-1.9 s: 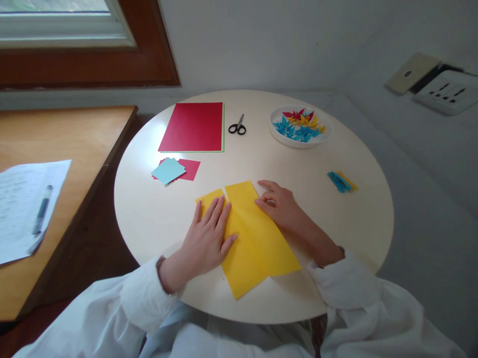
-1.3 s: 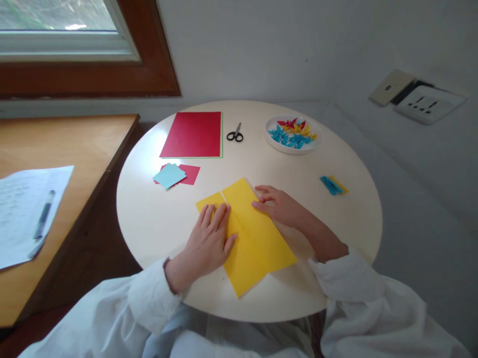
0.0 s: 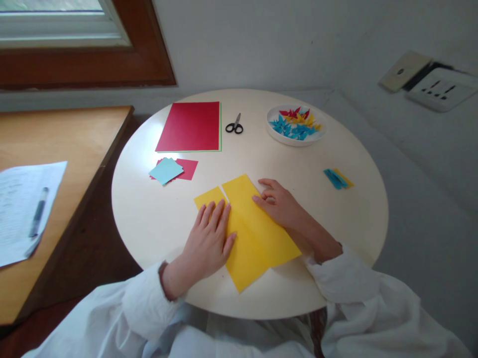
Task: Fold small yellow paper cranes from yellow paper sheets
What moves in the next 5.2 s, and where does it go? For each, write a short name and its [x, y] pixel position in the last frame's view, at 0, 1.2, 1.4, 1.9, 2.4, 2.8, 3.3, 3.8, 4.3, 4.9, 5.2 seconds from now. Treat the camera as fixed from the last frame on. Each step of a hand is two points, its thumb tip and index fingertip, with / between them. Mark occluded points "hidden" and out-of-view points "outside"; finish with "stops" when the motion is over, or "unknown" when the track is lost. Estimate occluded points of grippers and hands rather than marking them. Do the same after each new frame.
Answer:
yellow paper strip: [226, 239] [228, 232] [227, 232] [227, 232] [228, 232] [228, 230] [228, 229] stops
yellow paper strip: [261, 221] [258, 218] [257, 217] [259, 218] [259, 217] [256, 213] [258, 212] [255, 211] [256, 210] [259, 207] [262, 205]
left hand: [234, 233]/[229, 206] [241, 246]/[237, 213] [240, 246]/[239, 214] unknown
right hand: [255, 197]/[256, 202] [263, 206]/[267, 218] [262, 204]/[265, 217] [264, 205]/[263, 215] [265, 207]/[266, 216] [267, 210]/[270, 221] [270, 209]/[272, 222] [276, 217]/[278, 229] [278, 218]/[280, 231] [282, 221]/[286, 234] [284, 218]/[288, 231]

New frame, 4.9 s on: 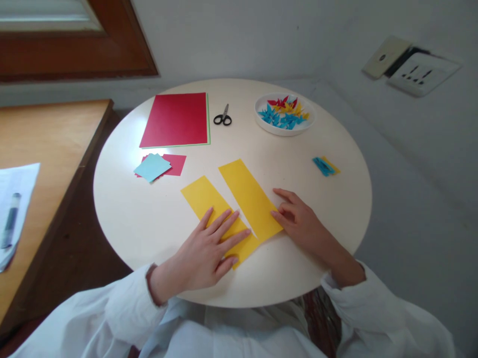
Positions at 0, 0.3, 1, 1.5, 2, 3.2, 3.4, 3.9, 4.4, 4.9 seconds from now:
yellow paper strip: [218, 220] [219, 220] [221, 224] [222, 226] [220, 226] [164, 125] [157, 102] [170, 119] [168, 125] [162, 121]
yellow paper strip: [250, 199] [253, 197] [258, 191] [254, 189] stops
left hand: [237, 258]/[250, 232] [237, 259]/[250, 232] [228, 283]/[227, 220] [229, 269]/[231, 223] [232, 247]/[221, 200] [161, 119]/[163, 120] [163, 110]/[158, 103] [167, 117]/[150, 99] [168, 126]/[148, 109] [190, 123]/[179, 109]
right hand: [273, 211]/[277, 224] [275, 208]/[280, 221] [288, 198]/[292, 186] [267, 215]/[256, 205] [248, 243]/[241, 214] [247, 219]/[246, 196] [250, 216]/[248, 196] [256, 211]/[252, 195] stops

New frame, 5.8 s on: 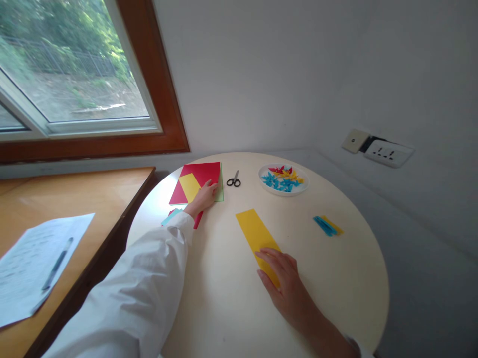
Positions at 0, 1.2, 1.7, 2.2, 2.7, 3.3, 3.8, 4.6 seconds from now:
left hand: [216, 191]/[220, 185] [218, 195]/[216, 185] [214, 183]/[211, 188] [218, 193]/[215, 186] [215, 197]/[215, 187] [214, 204]/[216, 185] [213, 199]/[215, 184] [212, 195]/[213, 184]
right hand: [263, 268]/[256, 254] [263, 268]/[256, 256] [263, 268]/[256, 257] [263, 268]/[255, 258] [256, 262]/[247, 253] [214, 205]/[213, 199] [216, 188]/[214, 192] [214, 190]/[214, 194]

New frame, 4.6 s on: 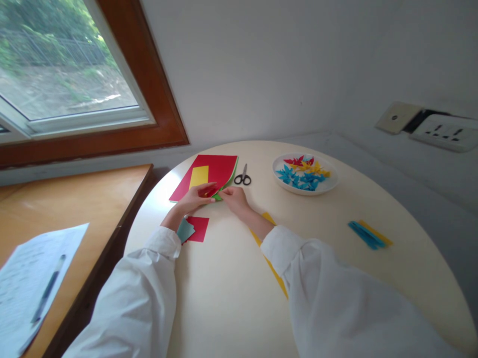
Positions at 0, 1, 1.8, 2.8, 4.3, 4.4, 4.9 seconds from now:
yellow paper strip: [270, 258] [270, 258] [270, 258] [267, 242] [259, 232] [258, 232] [264, 240]
left hand: [217, 200]/[218, 184] [217, 193]/[204, 198] [219, 211]/[216, 206] [274, 264]/[267, 240] [271, 259]/[272, 261] [272, 261]/[272, 260] [266, 272]/[276, 280]
right hand: [219, 192]/[219, 197] [221, 191]/[223, 199] [255, 214]/[249, 218] [293, 257]/[284, 241] [299, 259]/[294, 260] [297, 258]/[293, 260] [292, 273]/[288, 277]

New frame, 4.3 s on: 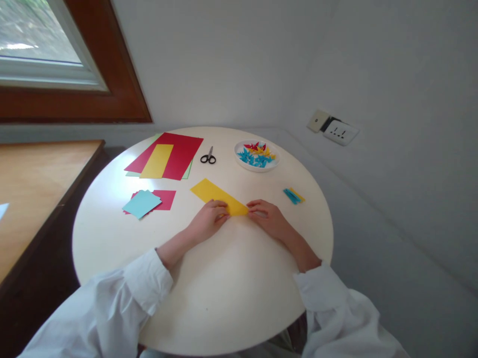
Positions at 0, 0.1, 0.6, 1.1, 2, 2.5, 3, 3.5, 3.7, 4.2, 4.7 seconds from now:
yellow paper strip: [221, 198] [220, 197] [225, 202] [242, 204] [238, 198] stops
left hand: [229, 215]/[230, 218] [230, 217]/[230, 217] [225, 223]/[232, 228] [220, 226]/[223, 227] [205, 243]/[222, 230] [209, 240]/[221, 230] [236, 262]/[241, 235] [238, 269]/[242, 237] stops
right hand: [249, 213]/[246, 214] [248, 212]/[246, 214] [243, 221]/[240, 224] [233, 230]/[233, 236] [227, 212]/[228, 217] stops

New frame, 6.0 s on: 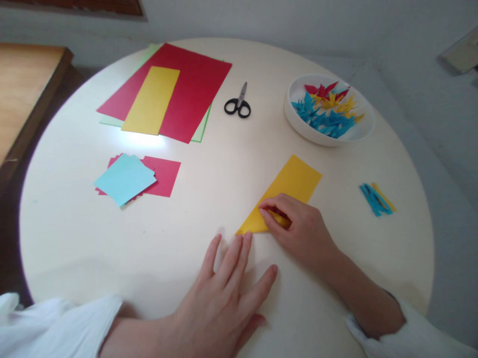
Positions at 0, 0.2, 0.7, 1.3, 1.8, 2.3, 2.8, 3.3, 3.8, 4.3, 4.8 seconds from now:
yellow paper strip: [283, 192] [283, 192] [283, 192] [283, 192] [283, 192] [286, 193] [287, 198] [289, 203] stops
left hand: [266, 318]/[279, 267] [267, 321]/[279, 270] [267, 316]/[278, 266] [267, 310]/[275, 263] [269, 280]/[257, 233] [268, 270]/[264, 230] [265, 267]/[264, 232] [258, 267]/[253, 235] [251, 279]/[250, 235] [263, 279]/[258, 234] [260, 266]/[256, 232]
right hand: [266, 209]/[260, 212] [266, 209]/[260, 212] [267, 209]/[261, 211] [266, 208]/[261, 212] [265, 209]/[262, 213] [264, 214]/[260, 212] [304, 222]/[292, 210] [277, 248]/[262, 233] [268, 254]/[259, 234] [295, 243]/[280, 228] [298, 242]/[283, 227]

